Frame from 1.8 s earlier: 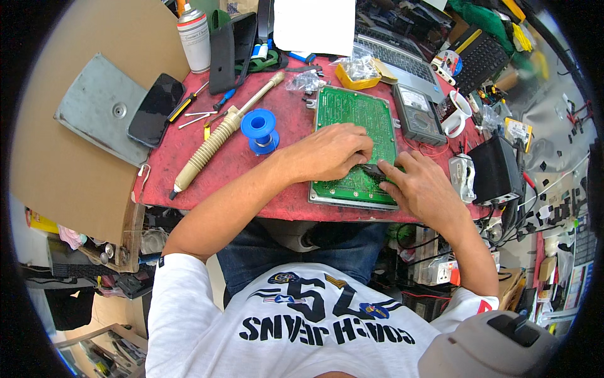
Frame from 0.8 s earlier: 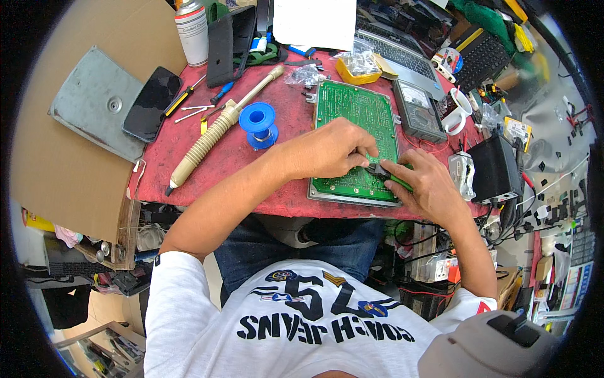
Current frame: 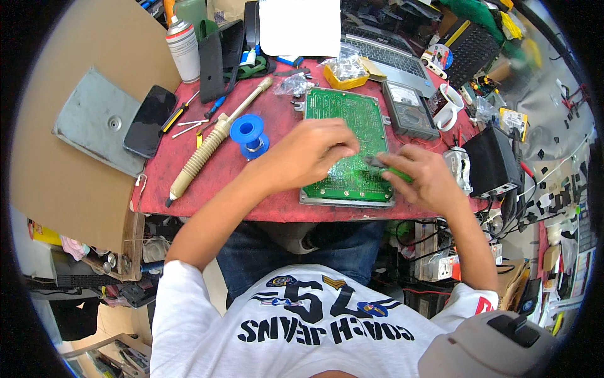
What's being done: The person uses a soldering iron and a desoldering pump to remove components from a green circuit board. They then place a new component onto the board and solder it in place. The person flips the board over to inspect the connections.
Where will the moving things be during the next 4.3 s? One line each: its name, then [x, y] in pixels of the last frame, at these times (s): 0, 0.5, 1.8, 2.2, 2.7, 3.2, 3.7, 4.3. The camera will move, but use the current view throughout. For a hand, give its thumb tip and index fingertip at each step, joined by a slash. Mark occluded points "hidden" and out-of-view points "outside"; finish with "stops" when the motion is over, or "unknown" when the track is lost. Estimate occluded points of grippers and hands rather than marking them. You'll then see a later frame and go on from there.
green circuit board in metal frame: [346, 146] [346, 146] [345, 145] [354, 145] [439, 194] [365, 164] stops
green-handled cutting pliers: [390, 170] hidden [422, 176] stops
left hand: [344, 158]/[345, 154] [160, 264]/[162, 263] [348, 212]/[355, 211] [339, 197]/[360, 207] [269, 121]/[351, 133] [326, 89]/[354, 88] [336, 86]/[352, 92] [335, 78]/[346, 88]
right hand: [393, 174]/[388, 156] [422, 178]/[423, 162] [347, 96]/[356, 98] [357, 74]/[366, 84] [506, 184]/[514, 144] [366, 232]/[360, 231] [355, 233]/[357, 227] [347, 236]/[355, 226]

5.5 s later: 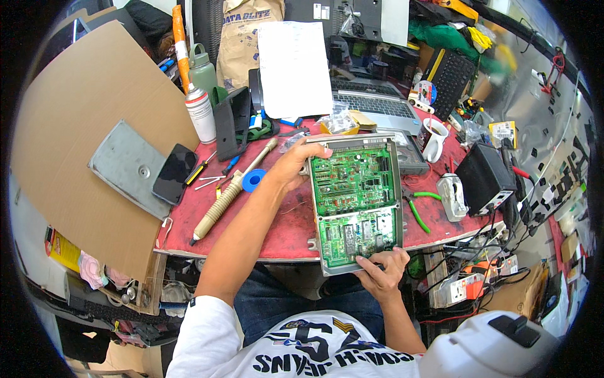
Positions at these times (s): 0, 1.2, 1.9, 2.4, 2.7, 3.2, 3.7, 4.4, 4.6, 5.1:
green circuit board in metal frame: [356, 204] [366, 204] [362, 203] [361, 204] [362, 205] [362, 263] [337, 240] [238, 310] [214, 309] [214, 309]
white cotton swab: hidden hidden hidden hidden hidden [360, 180] [360, 180] [342, 140] [193, 261] [130, 286]
left hand: [327, 151]/[339, 140] [324, 146]/[334, 140] [324, 134]/[333, 142] [325, 135]/[336, 142] [327, 136]/[337, 143] [296, 238]/[293, 237] [275, 249]/[274, 249] [304, 255]/[311, 253] [287, 273]/[293, 275] [300, 283]/[303, 289]
right hand: [355, 269]/[359, 259] [352, 270]/[356, 259] [354, 271]/[357, 260] [356, 271]/[358, 259] [359, 269]/[361, 261] [416, 300]/[423, 284] [406, 223]/[403, 212] [337, 123]/[330, 120] [211, 258]/[210, 251] [138, 290]/[141, 288]

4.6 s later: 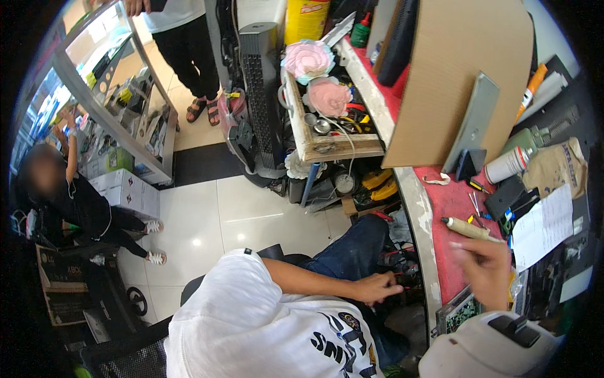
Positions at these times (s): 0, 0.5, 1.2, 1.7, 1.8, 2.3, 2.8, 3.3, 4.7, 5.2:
green circuit board in metal frame: [460, 314] [460, 314] [460, 314] [460, 314] [460, 314] [488, 341] [485, 340] [484, 340] [487, 339] [489, 340]
white cotton swab: [458, 245] [329, 123] [401, 206] [459, 294] [491, 336] [478, 343] [476, 334] [479, 332] [470, 331] [462, 325]
left hand: [403, 289]/[391, 289] [385, 298]/[372, 297] [384, 301]/[378, 299] [385, 288]/[383, 289] [414, 291]/[406, 296] [430, 309]/[423, 313] [421, 312]/[422, 310] [419, 312]/[425, 306] [423, 313]/[426, 309] [425, 313]/[426, 311]
right hand: [457, 257]/[457, 250] [334, 137]/[337, 140] [337, 132]/[340, 128] [458, 308]/[462, 303] [479, 340]/[482, 337] [469, 346]/[473, 345] [468, 337]/[473, 335] [471, 336]/[474, 335] [464, 336]/[468, 334] [455, 331]/[458, 330]

